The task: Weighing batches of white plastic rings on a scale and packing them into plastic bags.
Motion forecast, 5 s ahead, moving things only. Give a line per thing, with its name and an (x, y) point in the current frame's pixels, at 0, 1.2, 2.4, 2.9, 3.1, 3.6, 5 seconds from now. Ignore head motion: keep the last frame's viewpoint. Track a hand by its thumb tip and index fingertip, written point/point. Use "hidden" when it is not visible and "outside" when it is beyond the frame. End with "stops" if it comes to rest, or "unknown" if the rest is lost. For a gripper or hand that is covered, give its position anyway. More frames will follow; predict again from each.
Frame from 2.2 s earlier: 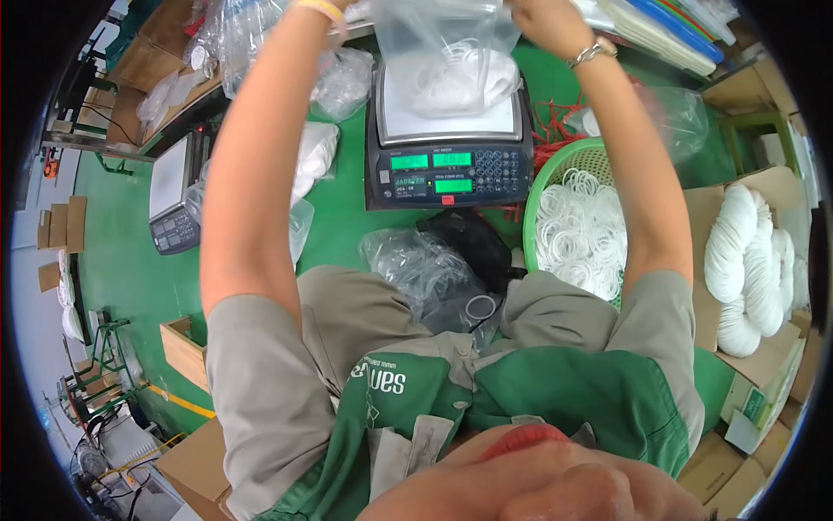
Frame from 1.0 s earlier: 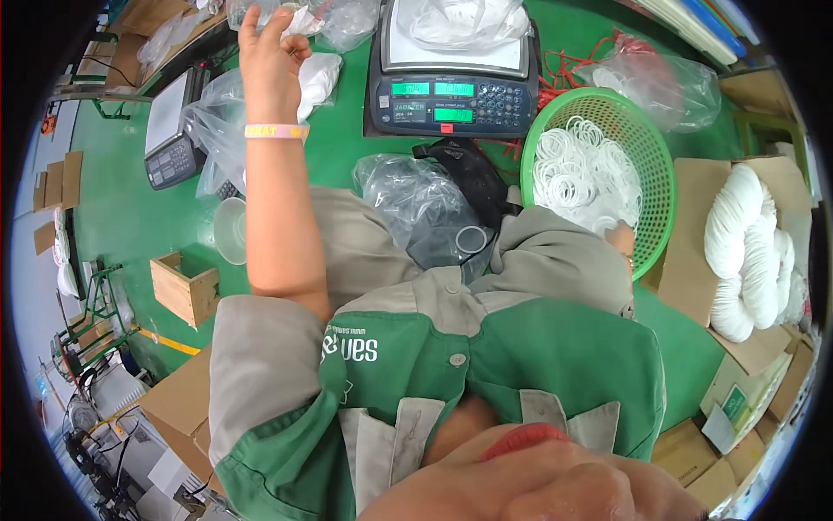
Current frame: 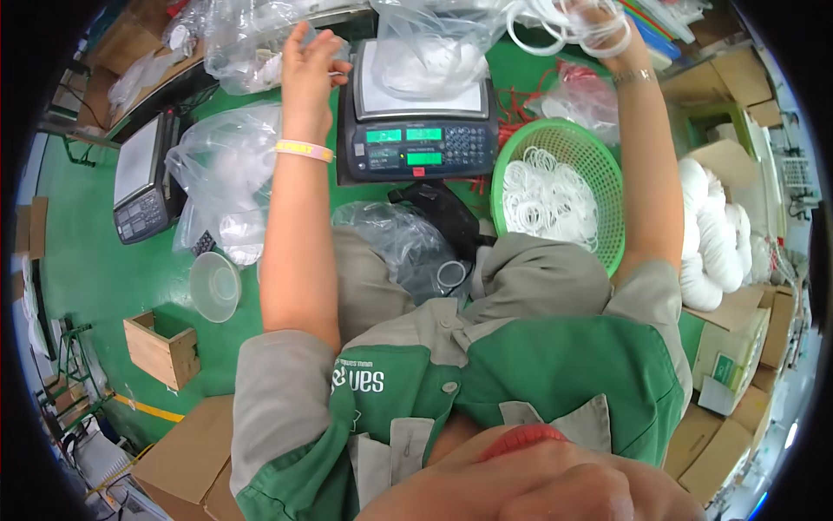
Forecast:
handful of white rings: (566, 23) (436, 65) hidden hidden hidden hidden hidden
left hand: (334, 38)/(306, 26) (427, 74)/(427, 45) (356, 39)/(359, 30) (353, 40)/(358, 31) (350, 40)/(355, 31) (348, 38)/(356, 29) (361, 32)/(371, 26)
right hand: (581, 7)/outside (454, 56)/(459, 50) (538, 9)/(540, 1) (520, 239)/(531, 220) (542, 219)/(546, 206) (576, 201)/(575, 198) (552, 13)/(554, 2)

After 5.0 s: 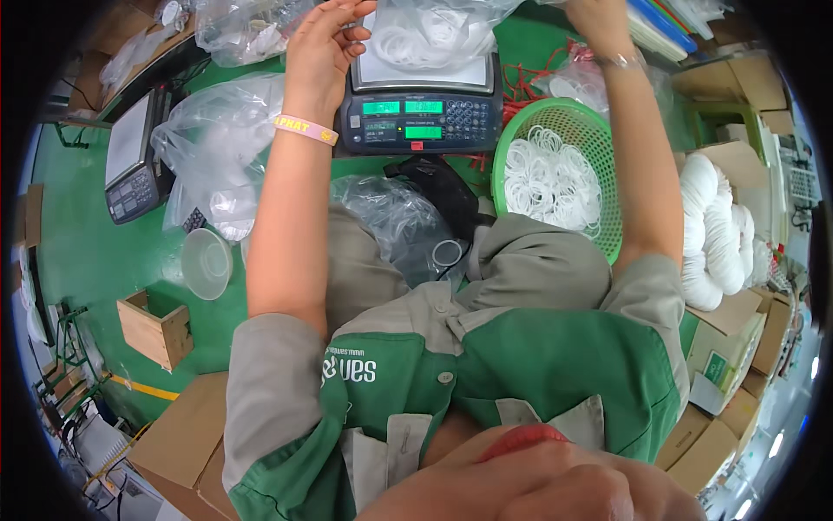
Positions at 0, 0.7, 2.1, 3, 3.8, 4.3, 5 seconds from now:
few white rings: hidden (536, 191) (572, 148) hidden hidden hidden hidden
left hand: (344, 3)/outside (311, 11)/(324, 0) (303, 7)/outside (293, 10)/(304, 2) (299, 5)/outside (288, 7)/outside (405, 18)/outside
right hand: outside (528, 202)/(548, 175) (570, 154)/(565, 158) (548, 70)/(551, 62) (564, 169)/(568, 170) (566, 146)/(570, 153) (568, 78)/(572, 66)

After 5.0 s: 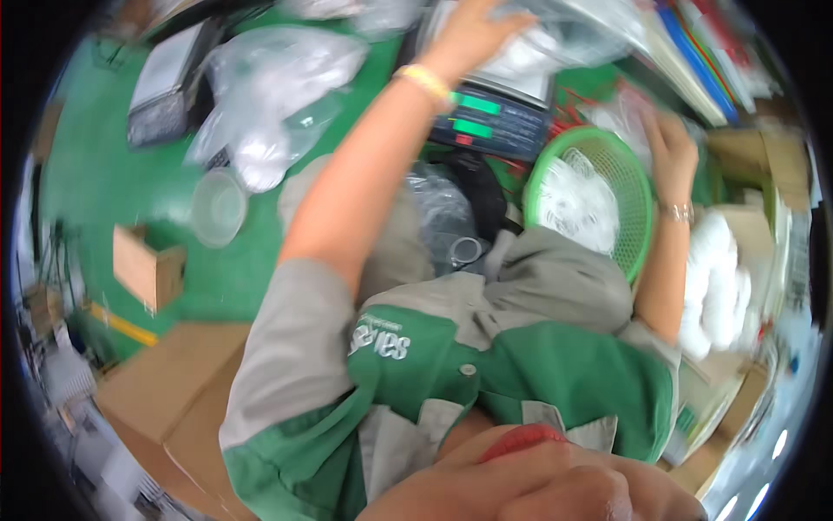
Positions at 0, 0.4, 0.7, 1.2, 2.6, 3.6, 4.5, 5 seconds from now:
clear plastic bag of white rings: (540, 39) (448, 43) (291, 83) (277, 109) stops
clear plastic bag: hidden hidden hidden (551, 332) (691, 191) (518, 129) (550, 162) (572, 169)
large bunch of white rings: hidden hidden hidden hidden hidden (604, 191) (603, 199) (663, 202)
left hand: (536, 22)/outside outside (185, 34)/(192, 24) (178, 123)/(177, 125) (557, 85)/(561, 75) (473, 47)/(467, 46) (501, 92)/(528, 97) (576, 141)/(592, 112)
right hand: (646, 127)/(651, 118) (634, 241)/(637, 221) (631, 270)/(631, 263) (516, 309)/(534, 309) (808, 270)/(812, 242) (596, 193)/(603, 193) (603, 204)/(617, 195) (660, 209)/(662, 191)

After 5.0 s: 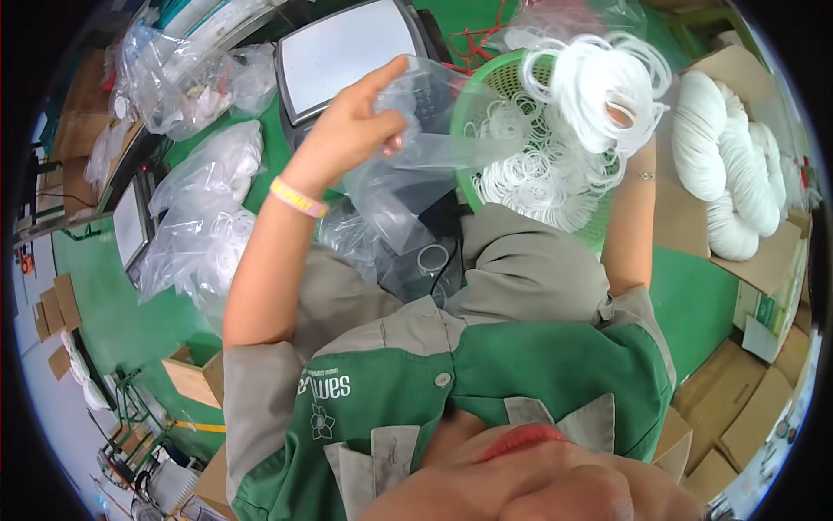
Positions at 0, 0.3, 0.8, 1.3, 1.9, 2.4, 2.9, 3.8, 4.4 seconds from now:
clear plastic bag: (423, 150) (388, 148) (427, 124) (405, 109) (397, 108) (420, 121) (351, 108) (296, 38) (290, 48)
large bunch of white rings: (601, 91) (567, 100) (438, 146) (444, 137) (438, 130) (424, 145) hidden hidden hidden
thick bunch of white rings: hidden hidden hidden (574, 182) (583, 157) (591, 113) (389, 84) hidden hidden
left hand: (398, 122)/(409, 70) (458, 167)/(469, 79) (378, 120)/(376, 41) (345, 124)/(337, 50) (340, 126)/(326, 52) (385, 126)/(375, 53) (230, 57)/outside (189, 26)/outside (195, 30)/(175, 3)
right hand: (602, 102)/(594, 78) (423, 145)/(407, 138) (491, 90)/(478, 85) (570, 193)/(583, 167) (582, 161)/(596, 145) (605, 131)/(605, 96) (418, 47)/(405, 39) outside outside

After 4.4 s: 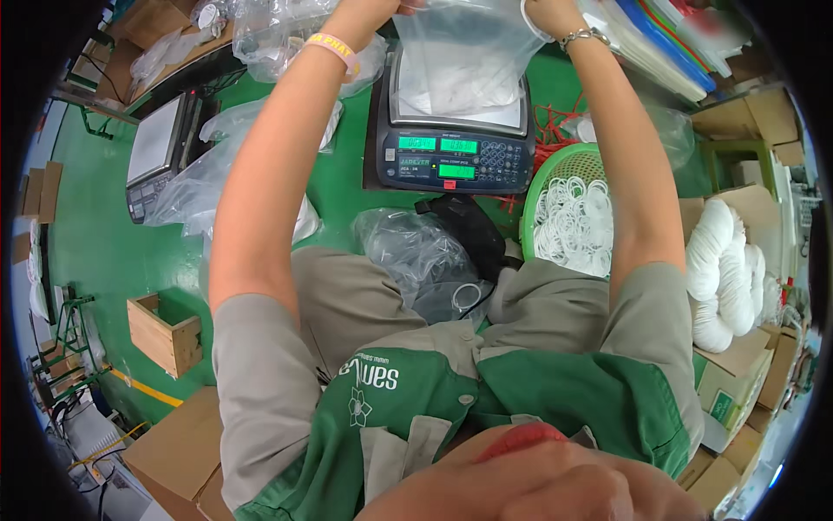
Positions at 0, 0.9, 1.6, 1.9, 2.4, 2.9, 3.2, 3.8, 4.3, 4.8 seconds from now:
clear plastic bag: (465, 59) (467, 86) (467, 86) (467, 86) (467, 86) (467, 86) (467, 86) (467, 86) (453, 61) (453, 101)
handful of white rings: hidden hidden hidden hidden hidden (589, 219) (602, 217) (635, 192) hidden hidden
left hand: outside (358, 33)/(322, 5) (308, 32)/(296, 14) (310, 31)/(302, 9) (312, 35)/(299, 18) (318, 27)/(301, 8) (298, 28)/(287, 11) (292, 24)/(276, 10) (373, 12)/outside (339, 0)/outside
right hand: outside outside outside (610, 100)/(608, 95) (552, 259)/(568, 213) (589, 222)/(593, 216) (603, 221)/(603, 221) (637, 185)/(636, 183) outside (457, 147)/(452, 139)

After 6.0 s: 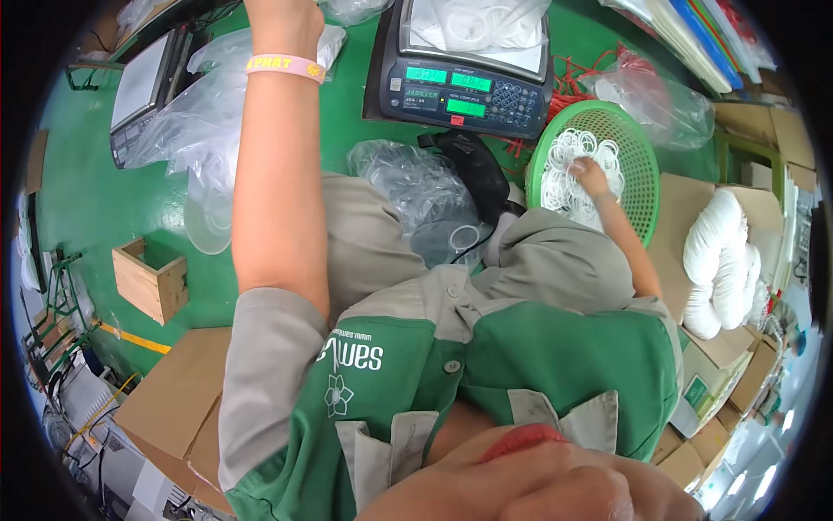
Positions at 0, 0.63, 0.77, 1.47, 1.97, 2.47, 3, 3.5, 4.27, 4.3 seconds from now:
small bunch of white rings: hidden hidden (540, 177) (625, 144) hidden hidden hidden hidden hidden hidden
single white ring: (463, 238) (463, 238) (463, 238) (463, 238) (463, 238) (463, 238) (463, 238) (461, 237) (460, 16) (461, 12)
right hand: (561, 166)/(571, 157) (549, 186)/(566, 166) (537, 195)/(552, 169) (634, 140)/(633, 135) outside outside (476, 92)/(465, 95) (469, 224)/(468, 223) outside outside

